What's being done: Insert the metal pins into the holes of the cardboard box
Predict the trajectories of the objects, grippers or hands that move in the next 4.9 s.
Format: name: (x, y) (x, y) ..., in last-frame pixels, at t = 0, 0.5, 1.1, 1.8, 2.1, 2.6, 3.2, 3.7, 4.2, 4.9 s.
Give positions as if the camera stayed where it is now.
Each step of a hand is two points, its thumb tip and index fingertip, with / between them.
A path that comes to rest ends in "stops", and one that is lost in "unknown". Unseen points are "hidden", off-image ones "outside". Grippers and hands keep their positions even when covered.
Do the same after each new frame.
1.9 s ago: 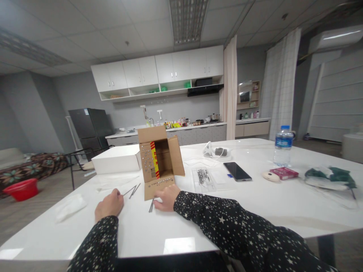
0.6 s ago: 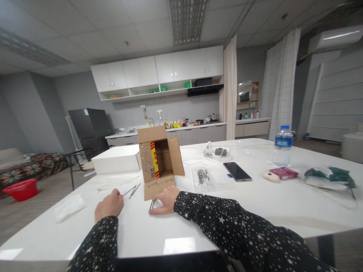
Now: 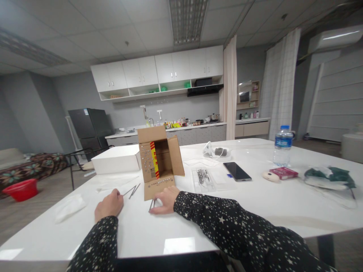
thin metal pin: (154, 203) (154, 203) (155, 200) (160, 180) (160, 179) (160, 178) (160, 179) hidden hidden (164, 181)
right hand: (149, 214)/(156, 201) (151, 213)/(155, 201) (153, 200)/(154, 199) (160, 181)/(158, 182) (160, 180)/(158, 181) (160, 180)/(157, 181) (157, 184)/(155, 183) (158, 187)/(155, 185) (161, 192)/(157, 184) (151, 203)/(155, 199)

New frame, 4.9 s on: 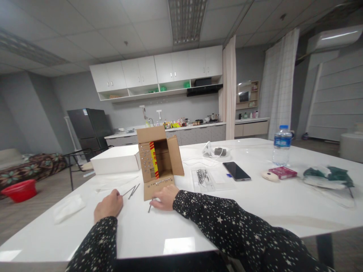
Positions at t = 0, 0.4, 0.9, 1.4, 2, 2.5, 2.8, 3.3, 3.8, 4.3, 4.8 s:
right hand: (151, 203)/(154, 199) (149, 208)/(155, 202) (148, 215)/(154, 201) (147, 216)/(152, 201) (145, 214)/(154, 201) (139, 214)/(154, 204) (138, 211)/(152, 200) (143, 211)/(151, 202) (144, 214)/(151, 204) (144, 215)/(152, 205) (145, 207)/(151, 204)

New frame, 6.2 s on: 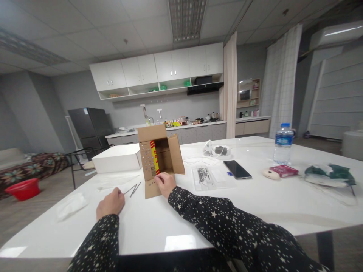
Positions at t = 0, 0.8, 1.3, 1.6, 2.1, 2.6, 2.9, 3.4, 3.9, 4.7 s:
right hand: (156, 177)/(155, 180) (154, 188)/(151, 187) (153, 191)/(152, 185) (154, 194)/(154, 186) (155, 194)/(156, 185) (155, 194)/(156, 185) (155, 191)/(156, 184) (160, 183)/(159, 181) (164, 177)/(161, 176) (165, 177)/(163, 175)

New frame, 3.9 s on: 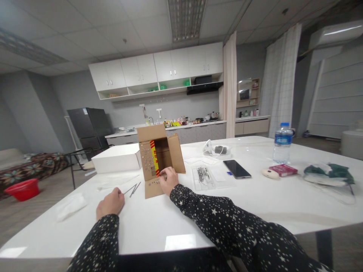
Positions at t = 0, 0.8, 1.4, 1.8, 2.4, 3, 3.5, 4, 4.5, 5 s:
thin metal pin: (161, 175) (162, 175) (166, 177) (168, 177) (168, 177) (168, 177) (168, 176) (166, 175) stops
right hand: (163, 177)/(161, 176) (165, 177)/(162, 175) (168, 179)/(168, 176) (169, 179)/(170, 177) (169, 179)/(170, 177) (169, 179)/(170, 175) (168, 176)/(168, 173) (167, 176)/(166, 173) stops

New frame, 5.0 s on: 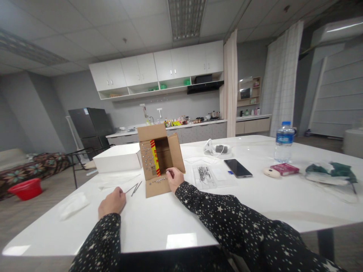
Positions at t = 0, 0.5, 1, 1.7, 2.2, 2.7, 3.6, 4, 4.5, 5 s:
thin metal pin: (166, 172) (159, 181) (152, 200) stops
right hand: (168, 172)/(166, 171) (157, 183)/(154, 182) (151, 203)/(148, 202) (153, 205)/(151, 202) (153, 203)/(152, 202) (153, 201)/(152, 200) (168, 180)/(168, 176) stops

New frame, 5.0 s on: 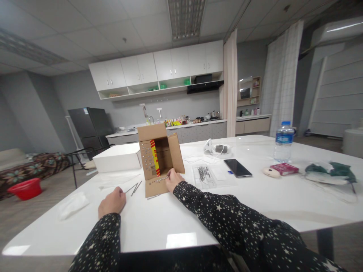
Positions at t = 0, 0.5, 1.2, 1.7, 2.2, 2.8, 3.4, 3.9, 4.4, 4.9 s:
thin metal pin: (166, 177) (164, 174) (164, 174) (159, 179) (153, 198) stops
right hand: (168, 179)/(169, 176) (166, 176)/(167, 173) (166, 176)/(165, 174) (158, 180)/(155, 180) (152, 200)/(148, 201) (153, 203)/(154, 201) (154, 202)/(154, 201) (154, 202)/(154, 201) (159, 189)/(157, 184) (166, 181)/(167, 177)

